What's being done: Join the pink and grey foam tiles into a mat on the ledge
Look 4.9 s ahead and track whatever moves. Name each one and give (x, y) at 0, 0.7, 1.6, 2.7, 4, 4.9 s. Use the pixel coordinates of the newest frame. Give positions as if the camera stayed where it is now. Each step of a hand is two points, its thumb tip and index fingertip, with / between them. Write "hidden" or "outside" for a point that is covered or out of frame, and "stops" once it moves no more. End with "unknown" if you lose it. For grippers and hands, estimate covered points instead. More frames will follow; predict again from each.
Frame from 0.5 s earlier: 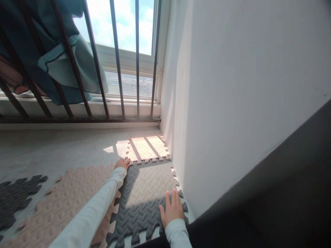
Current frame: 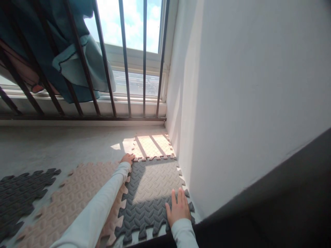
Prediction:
left hand: (130, 162)/(135, 158) (135, 165)/(136, 160) (145, 166)/(145, 158) (166, 163)/(163, 156) (140, 162)/(139, 157) (126, 212)/(128, 191)

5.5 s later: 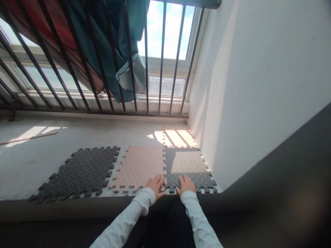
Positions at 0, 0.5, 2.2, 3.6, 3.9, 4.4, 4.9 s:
dark grey foam tile: (83, 171) (83, 171) (83, 166) (147, 138) stops
left hand: (164, 194)/(164, 179) (126, 196)/(129, 187) (92, 171)/(90, 176) (157, 150)/(159, 150) (160, 153)/(160, 148) (166, 148)/(163, 143) (166, 146)/(164, 141)
right hand: (178, 189)/(180, 177) (179, 190)/(182, 182) (181, 174)/(184, 167) unknown

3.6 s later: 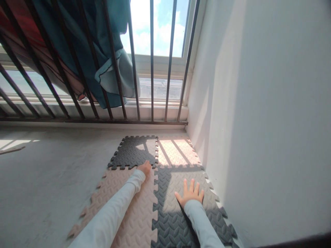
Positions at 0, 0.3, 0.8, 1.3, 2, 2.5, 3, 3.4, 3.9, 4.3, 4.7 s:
left hand: (147, 167)/(151, 167) (152, 172)/(152, 164) (159, 166)/(156, 158) (159, 162)/(157, 155) (158, 151)/(156, 146) (158, 149)/(159, 146) (159, 145)/(160, 143) (159, 146)/(159, 142) (160, 141)/(159, 139) (158, 149)/(159, 148) (138, 183)/(136, 171)

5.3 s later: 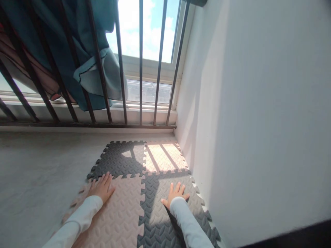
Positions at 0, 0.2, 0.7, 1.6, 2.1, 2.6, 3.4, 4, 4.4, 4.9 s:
left hand: (113, 188)/(112, 177) (109, 186)/(107, 178) (107, 186)/(105, 177) (141, 185)/(141, 176) (137, 185)/(134, 175) (153, 180)/(150, 173) (166, 177)/(164, 171) (135, 179)/(129, 170) (123, 219)/(125, 193) outside/(105, 229)

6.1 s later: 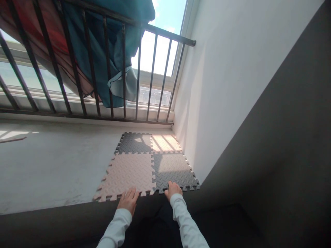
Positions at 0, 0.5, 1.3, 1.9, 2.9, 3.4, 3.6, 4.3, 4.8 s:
left hand: (130, 205)/(138, 192) (137, 202)/(142, 193) (151, 162)/(149, 158) (149, 168)/(148, 159) (130, 163)/(122, 156) (126, 166)/(122, 156) stops
right hand: (168, 192)/(168, 186) (168, 194)/(169, 188) (170, 174)/(170, 167) (150, 159)/(150, 156) (147, 160)/(149, 153) (152, 158)/(157, 154) (152, 154)/(154, 151) (147, 144)/(150, 139) (147, 140)/(150, 136)

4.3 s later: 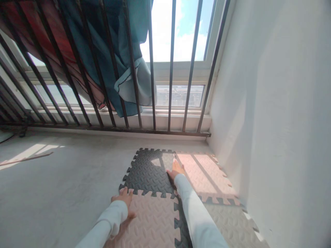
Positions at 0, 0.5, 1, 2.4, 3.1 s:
right hand: (168, 170)/(173, 161) (168, 161)/(173, 154) (170, 160)/(173, 156) (207, 202)/(216, 199) (202, 247)/(207, 229)

